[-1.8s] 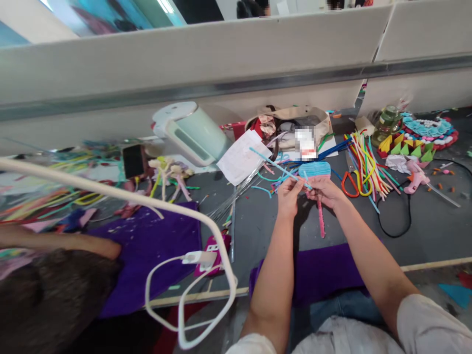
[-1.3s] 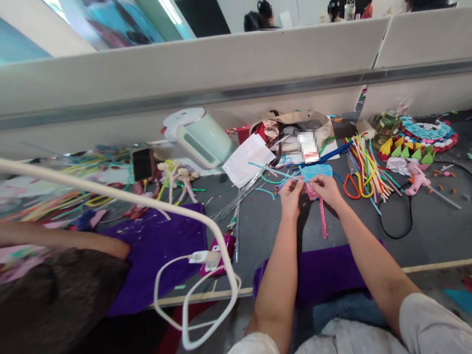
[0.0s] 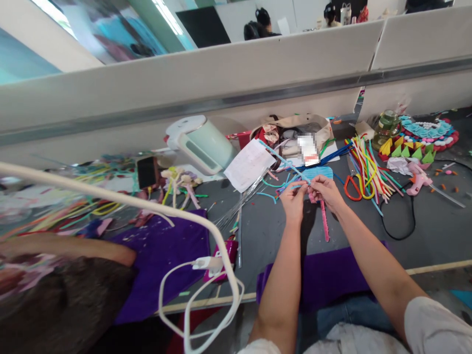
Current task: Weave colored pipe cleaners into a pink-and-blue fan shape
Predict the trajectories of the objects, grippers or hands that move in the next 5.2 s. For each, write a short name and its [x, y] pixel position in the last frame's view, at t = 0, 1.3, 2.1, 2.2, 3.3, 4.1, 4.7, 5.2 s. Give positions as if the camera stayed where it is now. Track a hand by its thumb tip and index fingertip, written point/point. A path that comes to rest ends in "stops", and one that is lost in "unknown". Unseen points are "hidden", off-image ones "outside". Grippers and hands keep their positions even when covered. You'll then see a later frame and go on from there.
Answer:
light blue pipe cleaner: [286, 163] [282, 168] [302, 152] [306, 152] [280, 177] [281, 182] [278, 179] [283, 180]

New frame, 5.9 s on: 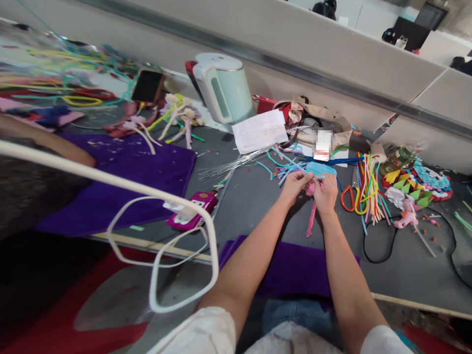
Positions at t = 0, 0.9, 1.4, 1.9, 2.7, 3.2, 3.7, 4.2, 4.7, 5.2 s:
light blue pipe cleaner: [297, 164] [295, 161] [289, 152] [286, 161] [288, 161] [285, 157] [282, 157] [291, 160] [281, 153] [292, 159]

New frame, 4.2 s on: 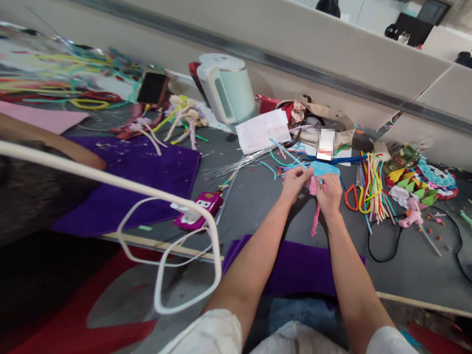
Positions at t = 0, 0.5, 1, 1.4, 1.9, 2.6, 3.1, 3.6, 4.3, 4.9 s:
light blue pipe cleaner: [295, 159] [285, 152] [297, 158] [289, 160] [291, 160] [295, 155] stops

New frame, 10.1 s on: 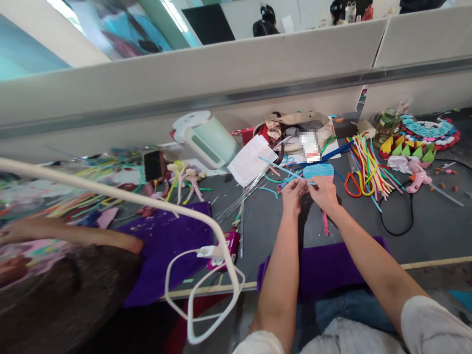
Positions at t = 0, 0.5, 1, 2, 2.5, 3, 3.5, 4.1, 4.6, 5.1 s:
light blue pipe cleaner: [286, 171] [276, 165] [284, 173] [281, 162] stops
right hand: [310, 184]/[308, 186] [306, 183]/[311, 187] [309, 184]/[307, 187] [308, 182]/[315, 185] stops

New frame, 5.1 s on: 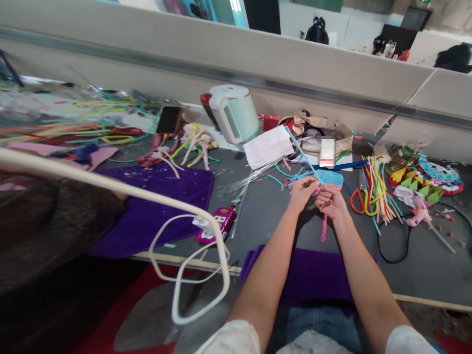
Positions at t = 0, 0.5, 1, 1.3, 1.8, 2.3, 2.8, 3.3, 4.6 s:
light blue pipe cleaner: [304, 156] [301, 159] [295, 165] [295, 161] [298, 167] [296, 165] [299, 168] [297, 167] [302, 170]
right hand: [321, 188]/[328, 191] [323, 184]/[327, 189] [320, 185]/[322, 188] [322, 184]/[324, 190] [320, 187]/[318, 188] stops

